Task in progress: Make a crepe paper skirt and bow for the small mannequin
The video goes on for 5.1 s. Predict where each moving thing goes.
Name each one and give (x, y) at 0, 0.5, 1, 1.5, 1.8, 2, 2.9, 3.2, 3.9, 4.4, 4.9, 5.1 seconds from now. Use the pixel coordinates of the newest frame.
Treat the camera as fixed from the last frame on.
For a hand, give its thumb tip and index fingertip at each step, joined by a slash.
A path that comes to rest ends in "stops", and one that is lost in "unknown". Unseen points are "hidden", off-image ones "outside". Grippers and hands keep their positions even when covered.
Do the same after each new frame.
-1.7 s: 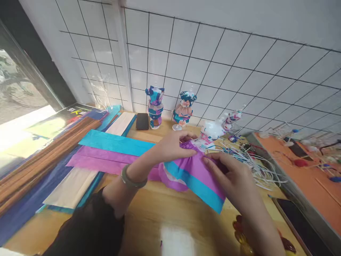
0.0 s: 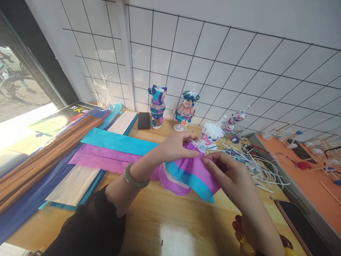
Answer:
small white mannequin with painted bodice: (203, 144) (205, 146) (206, 147) (207, 149) (206, 150) (203, 146) (188, 131) (191, 135) (200, 148) (204, 147) stops
purple and blue crepe paper skirt: (194, 173) (195, 174) (194, 175) (194, 176) (194, 176) (192, 173) (179, 156) (181, 162) (187, 179) (193, 177) (195, 173) (194, 173)
left hand: (201, 155)/(199, 141) (203, 157)/(202, 143) (203, 158)/(203, 142) (205, 161)/(206, 144) (208, 163)/(205, 150) (205, 156)/(200, 147) (194, 137)/(190, 130) unknown
right hand: (205, 161)/(204, 163) (206, 163)/(203, 161) (206, 162)/(204, 162) (205, 162)/(210, 165) (204, 162)/(211, 165) (205, 161)/(208, 160) (189, 176)/(181, 172) (208, 168)/(205, 163) (200, 164)/(203, 170) (203, 158)/(206, 161) (204, 158)/(205, 160) (206, 159)/(204, 159)

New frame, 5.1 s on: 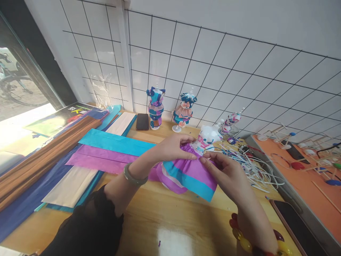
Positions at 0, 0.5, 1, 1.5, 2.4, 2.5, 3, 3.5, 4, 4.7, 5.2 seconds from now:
small white mannequin with painted bodice: (200, 146) (197, 146) (197, 145) (197, 147) (198, 148) (197, 147) (198, 149) (199, 149) (197, 145) (183, 130) (185, 131)
purple and blue crepe paper skirt: (191, 174) (190, 174) (192, 175) (189, 176) (188, 176) (188, 174) (188, 175) (188, 175) (187, 172) (177, 154) (178, 156)
left hand: (198, 160)/(199, 141) (196, 159)/(200, 139) (194, 159)/(198, 142) (194, 161)/(198, 144) (198, 160)/(199, 145) (198, 160)/(198, 145) (199, 162)/(199, 148) (200, 164)/(198, 152) (201, 156)/(196, 149) (190, 137)/(187, 136) (191, 140)/(185, 138)
right hand: (202, 160)/(201, 159) (205, 162)/(202, 164) (206, 162)/(203, 168) (201, 163)/(199, 168) (199, 162)/(201, 167) (200, 163)/(199, 168) (201, 163)/(200, 164) (200, 162)/(202, 164) (202, 160)/(203, 158) (185, 173)/(179, 171) (182, 176)/(178, 175)

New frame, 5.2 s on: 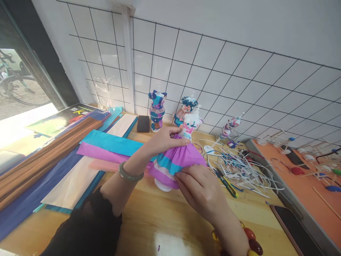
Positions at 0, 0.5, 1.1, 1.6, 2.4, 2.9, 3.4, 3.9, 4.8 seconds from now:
small white mannequin with painted bodice: (186, 134) (180, 148) (174, 149) (177, 153) (183, 152) (191, 155) (192, 155) (196, 156) (203, 155)
purple and blue crepe paper skirt: (178, 159) (168, 173) (171, 201) (173, 201) (181, 202) (186, 192) (183, 186) (184, 184) (193, 182)
left hand: (192, 143)/(186, 141) (176, 154)/(187, 147) (165, 153)/(186, 146) (168, 156)/(186, 152) (179, 157)/(191, 154) (191, 166)/(188, 159) (193, 166)/(198, 157) (197, 165)/(199, 159) (206, 170)/(204, 154)
right hand: (182, 179)/(178, 178) (193, 168)/(189, 172) (195, 189)/(190, 201) (187, 181)/(191, 193) (202, 174)/(197, 188) (196, 174)/(193, 177) (196, 168)/(196, 178) (194, 168)/(195, 161) (201, 163)/(202, 161)

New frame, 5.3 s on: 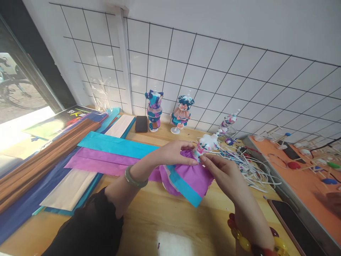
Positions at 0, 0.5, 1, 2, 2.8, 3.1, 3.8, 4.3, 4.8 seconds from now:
purple and blue crepe paper skirt: (190, 178) (191, 178) (190, 180) (191, 180) (193, 184) (192, 184) (191, 183) (193, 182) (195, 184)
left hand: (198, 165)/(200, 149) (195, 160)/(196, 149) (197, 163)/(197, 150) (198, 163)/(201, 152) (199, 166)/(202, 156) (200, 169)/(204, 157) (196, 170)/(205, 155) (197, 167)/(204, 151) (198, 168)/(204, 152)
right hand: (201, 158)/(195, 159) (203, 160)/(200, 154) (201, 167)/(194, 167) (201, 164)/(202, 164) (202, 168)/(203, 163) (204, 168)/(205, 166) (202, 169)/(202, 166) (203, 171)/(199, 173) (203, 168)/(202, 168)

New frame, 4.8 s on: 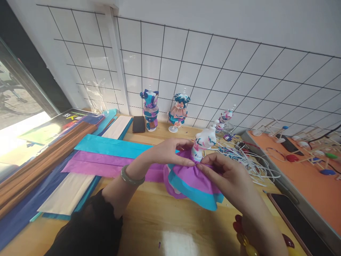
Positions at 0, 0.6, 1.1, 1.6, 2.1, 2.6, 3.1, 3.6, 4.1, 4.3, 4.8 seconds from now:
purple and blue crepe paper skirt: (193, 182) (192, 181) (195, 184) (194, 187) (192, 187) (191, 190) (190, 190) (193, 189) (193, 186) (197, 189) (196, 186)
left hand: (195, 166)/(201, 149) (199, 166)/(201, 154) (193, 162)/(197, 148) (193, 166)/(199, 154) (193, 169)/(199, 157) (193, 173)/(198, 160) (194, 174)/(197, 161) (198, 175)/(201, 164) (195, 169)/(198, 161) (197, 171)/(198, 161) (199, 173)/(198, 163)
right hand: (200, 166)/(200, 166) (200, 166)/(200, 165) (201, 172)/(197, 175) (201, 172)/(197, 173) (201, 172)/(199, 175) (200, 175)/(196, 182) (200, 172)/(201, 177) (201, 171)/(202, 172) (202, 172)/(200, 167) (200, 172)/(201, 167) (201, 169)/(203, 167)

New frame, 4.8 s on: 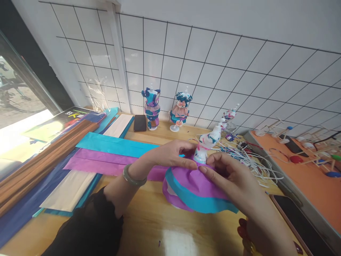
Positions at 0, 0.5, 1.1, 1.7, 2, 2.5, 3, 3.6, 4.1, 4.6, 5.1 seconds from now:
purple and blue crepe paper skirt: (197, 186) (197, 183) (199, 190) (194, 186) (195, 187) (195, 182) (196, 177) stops
left hand: (201, 172)/(200, 162) (201, 167)/(205, 157) (201, 174)/(208, 154) (202, 175)/(208, 156) (203, 176)/(209, 155) (203, 171)/(209, 154) (200, 162)/(205, 150) (201, 166)/(209, 153) (204, 168)/(211, 150) (211, 173)/(209, 161) (205, 163)/(208, 154)
right hand: (203, 169)/(205, 166) (203, 169)/(204, 163) (214, 173)/(210, 184) (209, 177)/(204, 178) (209, 176)/(204, 180) (207, 169)/(208, 170) (207, 167)/(206, 166) (207, 168)/(204, 166) (207, 167)/(207, 166) (207, 166)/(207, 167) (205, 166)/(205, 163)

